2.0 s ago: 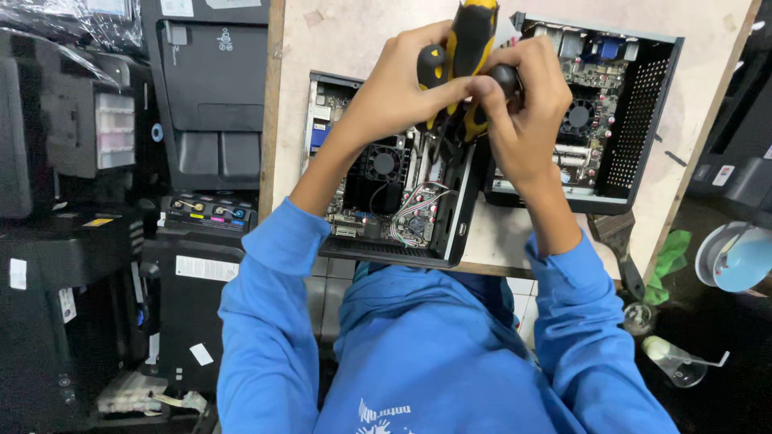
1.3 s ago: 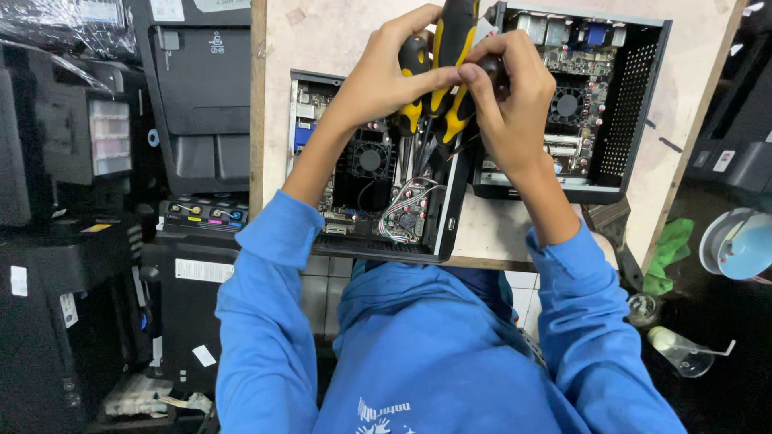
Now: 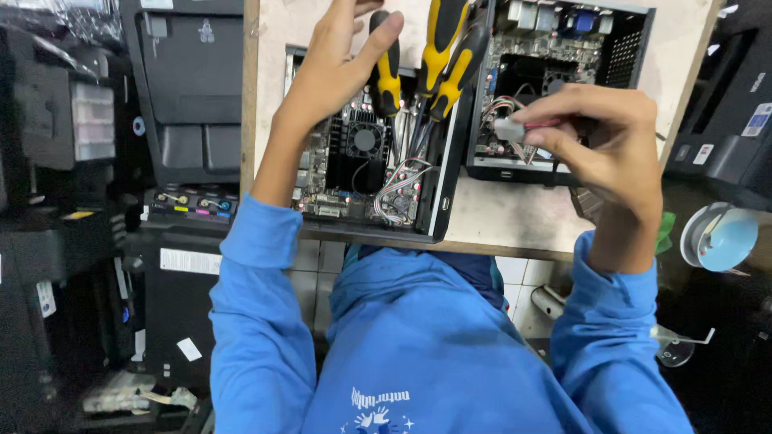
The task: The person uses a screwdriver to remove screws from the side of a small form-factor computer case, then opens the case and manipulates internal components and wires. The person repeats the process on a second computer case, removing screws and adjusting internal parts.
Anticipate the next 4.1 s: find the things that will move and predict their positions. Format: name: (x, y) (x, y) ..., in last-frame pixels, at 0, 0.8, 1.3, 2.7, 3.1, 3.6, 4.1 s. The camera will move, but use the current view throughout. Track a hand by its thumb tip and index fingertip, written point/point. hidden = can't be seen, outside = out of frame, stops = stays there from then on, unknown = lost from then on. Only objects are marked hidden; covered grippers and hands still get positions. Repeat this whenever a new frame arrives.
red, yellow and black power cable with white connector: (543, 124) (448, 194) (448, 242) (400, 164) (396, 161) stops
left hand: (395, 27)/outside (402, 208)/(380, 178) (433, 249)/(438, 232) (289, 206)/(288, 196) (334, 206)/(334, 197) (336, 202)/(338, 196) (334, 199)/(338, 196)
right hand: (518, 131)/(518, 119) (430, 205)/(423, 188) (452, 240)/(444, 236) (418, 217)/(426, 209) (420, 219)/(428, 209) (413, 216)/(422, 211) (412, 217)/(423, 214)

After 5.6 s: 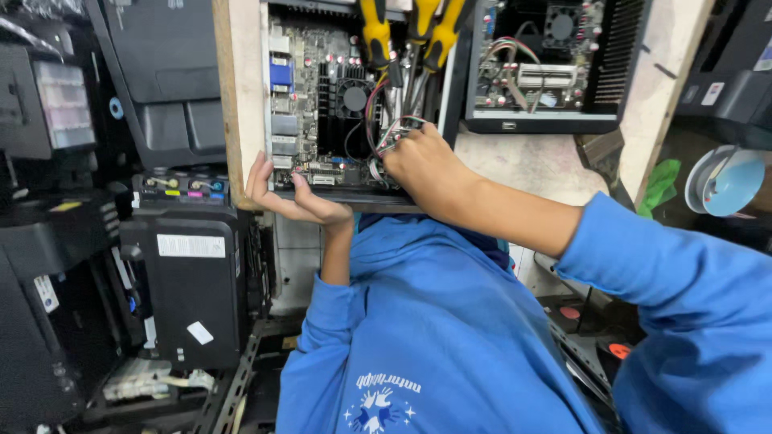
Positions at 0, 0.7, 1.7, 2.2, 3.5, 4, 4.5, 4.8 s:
open black mini PC case with silver-trimmed front: (359, 102) (312, 22) stops
open black mini PC case: (552, 42) (552, 42) (552, 42) (552, 42) (500, 156) stops
red, yellow and black power cable with white connector: (370, 115) (374, 125) (366, 103) (373, 107) (335, 30) stops
left hand: (290, 178)/(268, 164) (438, 228)/(423, 202) (408, 193)/(414, 189) (429, 209)/(420, 189) (422, 188)/(400, 147) (420, 239)/(411, 164) (417, 225)/(407, 174) (416, 213)/(407, 174)
right hand: (404, 168)/(397, 170) (424, 165)/(427, 156) (388, 139)/(387, 143) (409, 141)/(408, 146) (461, 242)/(470, 224) (496, 210)/(492, 209) (428, 191)/(436, 202) (427, 203)/(439, 210)

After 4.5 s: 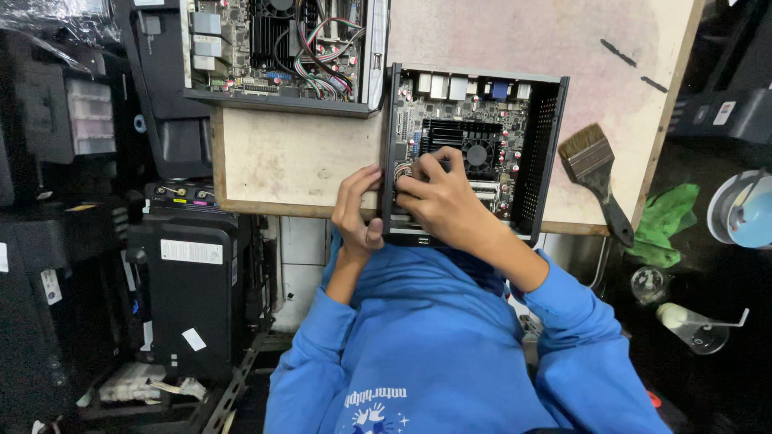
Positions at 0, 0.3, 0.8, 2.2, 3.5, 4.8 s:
small yellow and black screwdriver: (406, 36) (406, 36) (406, 36) (406, 36) (406, 36) outside
left hand: (381, 222)/(379, 174) (382, 211)/(379, 174) (382, 212)/(380, 179) (389, 210)/(382, 152) (376, 188)/(379, 163) outside
right hand: (396, 190)/(406, 201) (392, 201)/(407, 209) (403, 198)/(391, 156) (393, 198)/(405, 199) (614, 179)/(618, 173) (516, 183)/(514, 180)

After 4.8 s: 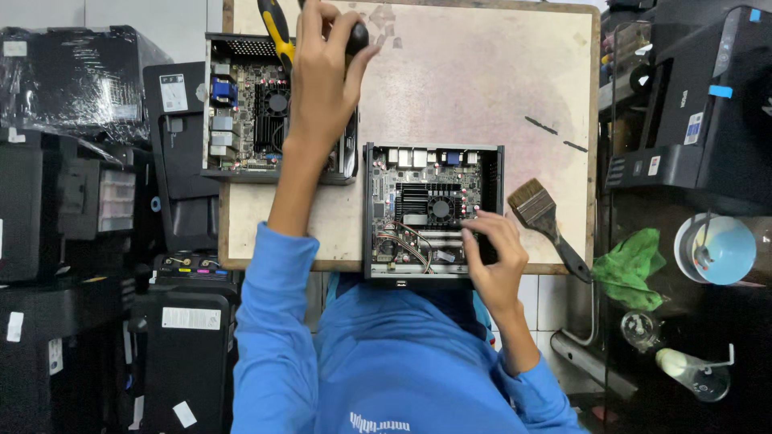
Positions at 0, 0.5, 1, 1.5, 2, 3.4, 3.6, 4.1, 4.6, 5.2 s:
small yellow and black screwdriver: (353, 42) (450, 129) (405, 131) (394, 137) (372, 138) (378, 132) (374, 131) (380, 141) (379, 124) (380, 139)
left hand: (375, 43)/(358, 26) (410, 209)/(394, 174) (431, 222)/(418, 194) (431, 222)/(418, 198) (353, 153)/(333, 117) (388, 159)/(386, 122) (390, 146)/(384, 128) (389, 154)/(384, 133) (383, 158)/(385, 132) (386, 152)/(392, 141)
right hand: (465, 230)/(463, 227) (444, 129)/(440, 106) (424, 110)/(392, 132) (407, 115)/(379, 144) (356, 124)/(367, 129) (390, 144)/(374, 125) (374, 143)/(381, 111) (382, 136)/(391, 114) (372, 147)/(376, 120) (376, 150)/(375, 131)

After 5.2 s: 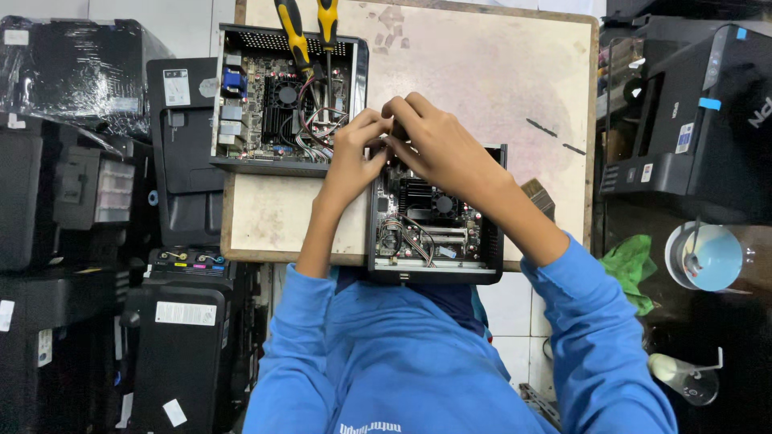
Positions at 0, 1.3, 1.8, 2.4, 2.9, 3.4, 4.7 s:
large yellow and black screwdriver: (328, 19) (328, 19) (331, 15) (485, 131) (449, 140) (446, 149) (430, 156)
small yellow and black screwdriver: (391, 130) (466, 98) (433, 131) stops
left hand: (395, 145)/(402, 134) (326, 20)/outside outside (461, 146)/(466, 104) (323, 202)/(326, 199) (331, 204)/(335, 203) (335, 209)/(340, 208)
right hand: (388, 139)/(389, 121) (484, 83)/(491, 77) (440, 118)/(446, 119) (475, 131)/(499, 110) (437, 131)/(465, 125) (428, 139)/(455, 131) (407, 152)/(440, 133)

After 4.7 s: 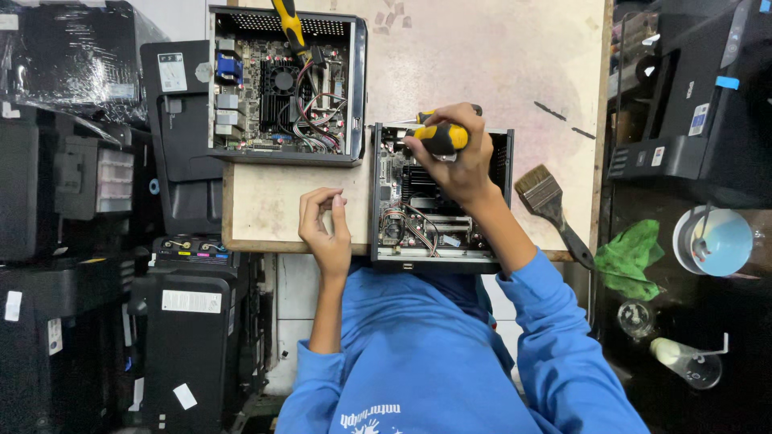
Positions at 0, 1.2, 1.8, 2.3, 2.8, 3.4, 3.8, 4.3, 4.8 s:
large yellow and black screwdriver: (432, 139) (439, 150) (502, 201) (523, 203) (483, 235) (594, 262) (582, 164) (556, 151) (535, 153)
left hand: (334, 195)/(340, 194) (333, 199)/(339, 198) (399, 180)/(396, 149) (416, 154)/(418, 150) (397, 68)/(405, 75) (441, 149)/(424, 125) (429, 140)/(422, 125) (434, 144)/(420, 124) (456, 140)/(459, 115)
right hand: (408, 135)/(443, 114) (439, 158)/(447, 148) (502, 206)/(504, 196) (532, 207)/(536, 201) (489, 235)/(495, 232) (626, 267)/(636, 254) (636, 179)/(585, 153) (599, 168)/(553, 135) (526, 159)/(515, 173)

